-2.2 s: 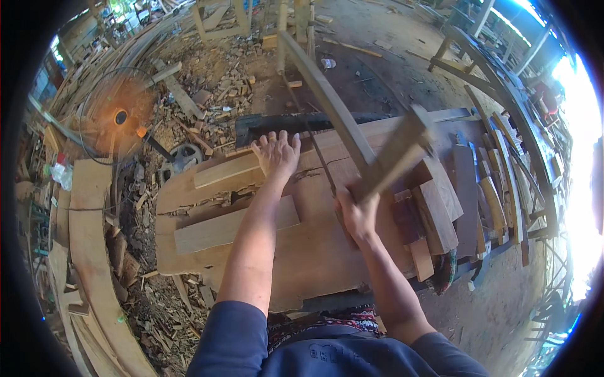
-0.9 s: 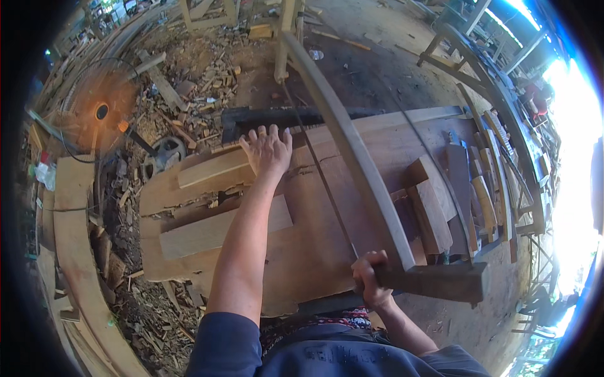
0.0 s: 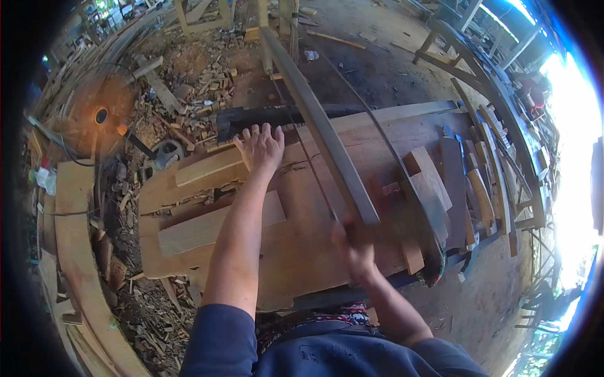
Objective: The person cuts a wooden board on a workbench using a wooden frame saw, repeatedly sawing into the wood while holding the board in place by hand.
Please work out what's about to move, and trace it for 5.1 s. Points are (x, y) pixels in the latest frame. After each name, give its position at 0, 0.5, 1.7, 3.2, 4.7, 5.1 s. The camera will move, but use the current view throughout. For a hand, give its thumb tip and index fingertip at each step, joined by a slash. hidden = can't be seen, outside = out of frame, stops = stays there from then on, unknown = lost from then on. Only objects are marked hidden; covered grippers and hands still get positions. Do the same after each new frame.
wooden frame saw: (319, 123) (332, 121) (319, 82) (315, 68) (302, 67) (306, 63)
left hand: (280, 127)/(268, 130) (280, 128)/(269, 128) (280, 184)/(280, 181) unknown
right hand: (341, 226)/(342, 231) (344, 224)/(348, 230) (341, 172)/(340, 171) (337, 141)/(339, 147) (332, 147)/(334, 158) (337, 145)/(340, 157)

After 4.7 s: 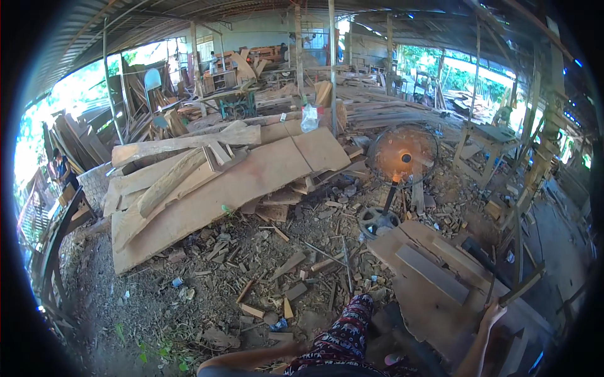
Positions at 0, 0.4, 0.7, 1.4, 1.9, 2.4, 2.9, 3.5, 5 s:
wooden frame saw: (519, 247) (521, 247) (524, 249) (522, 246) (526, 254) (525, 259) (524, 251) (521, 257) (523, 257)
left hand: (307, 337)/(307, 335) (317, 334)/(317, 333) (329, 328)/(329, 326) (337, 346)/(337, 345) (312, 341)/(313, 340) (308, 336)/(306, 338) (468, 284)/(465, 284) (488, 270)/(482, 270) (489, 275)/(485, 274)

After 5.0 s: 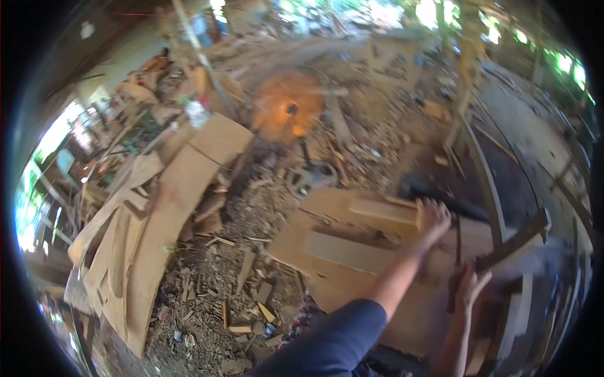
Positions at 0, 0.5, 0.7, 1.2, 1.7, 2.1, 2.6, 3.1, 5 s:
wooden frame saw: (486, 179) (484, 164) (478, 158) (489, 168) (477, 169) (476, 168) (478, 166) (477, 164) (473, 173)
left hand: (445, 209)/(439, 207) (452, 225)/(445, 205) (491, 256)/(484, 226) (506, 251)/(512, 224) (498, 249)/(513, 227) (503, 251)/(520, 236) (493, 250)/(510, 234) (487, 249)/(493, 220) (440, 205)/(440, 196)
right hand: (470, 260)/(468, 265) (472, 251)/(469, 259) (469, 245)/(472, 243) (491, 231)/(500, 222) (483, 231)/(496, 219) (478, 239)/(498, 222) (481, 239)/(498, 223) (478, 256)/(486, 247) (455, 252)/(455, 262)

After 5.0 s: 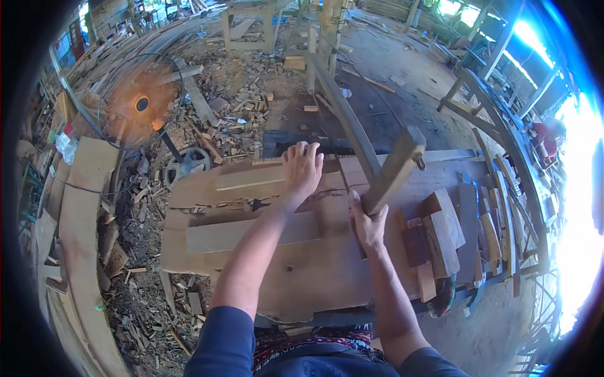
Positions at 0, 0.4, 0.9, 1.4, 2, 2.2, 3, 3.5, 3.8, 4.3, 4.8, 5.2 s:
wooden frame saw: (345, 113) (348, 123) (364, 127) (364, 121) (371, 149) (384, 150) (372, 153) (363, 157) (355, 131) (352, 121) (360, 124) (382, 149)
left hand: (320, 155)/(317, 146) (323, 154)/(316, 156) (322, 153)/(315, 155) (320, 153)/(315, 155) (315, 154)/(310, 157) (321, 150)/(315, 153) (315, 154)/(308, 156) (315, 155)/(309, 157) (321, 152)/(314, 153) stops
right hand: (350, 197)/(355, 208) (353, 210)/(358, 221) (364, 210)/(364, 220) (364, 199)/(365, 209) (374, 240)/(375, 251) (383, 239)/(382, 251) (371, 246)/(370, 251) (368, 256)/(367, 263) (358, 225)/(360, 231) (355, 211)/(358, 219) (362, 213)/(364, 218) (378, 254)/(379, 258)

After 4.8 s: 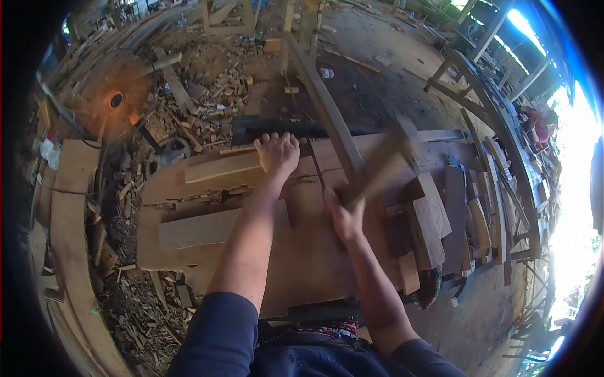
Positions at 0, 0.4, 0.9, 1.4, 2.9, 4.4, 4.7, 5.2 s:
wooden frame saw: (327, 106) (351, 133) (346, 129) (351, 131) (358, 113) (320, 103) (330, 107) (334, 111)
left hand: (292, 136)/(286, 139) (289, 137)/(283, 141) (289, 136)/(283, 140) (289, 136)/(283, 139) (306, 137)/(298, 138) unknown
right hand: (332, 203)/(334, 207) (349, 248)/(351, 252) (347, 240)/(348, 245) (348, 243)/(351, 250) (371, 243)/(372, 249) (348, 198)/(352, 199) (347, 195)/(351, 202) (342, 209)/(342, 220)

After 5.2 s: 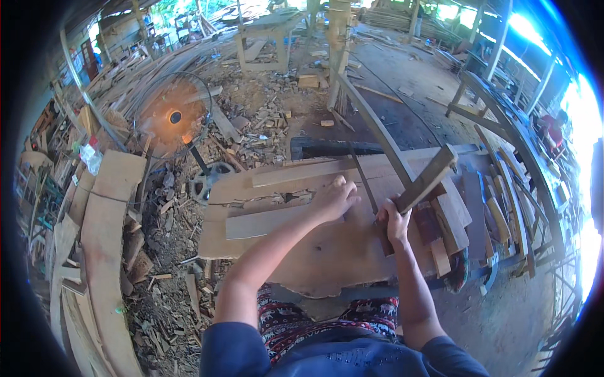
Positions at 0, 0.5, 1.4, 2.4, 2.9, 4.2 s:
wooden frame saw: (377, 127) (381, 131) (390, 147) (385, 145) (392, 149) (371, 120)
left hand: (358, 201)/(353, 192) (343, 154)/(334, 157) stops
right hand: (387, 200)/(387, 209) (384, 205)/(386, 211) (392, 231)/(393, 236) (391, 233)/(392, 238) (399, 238)/(400, 247) (379, 188)/(380, 199)

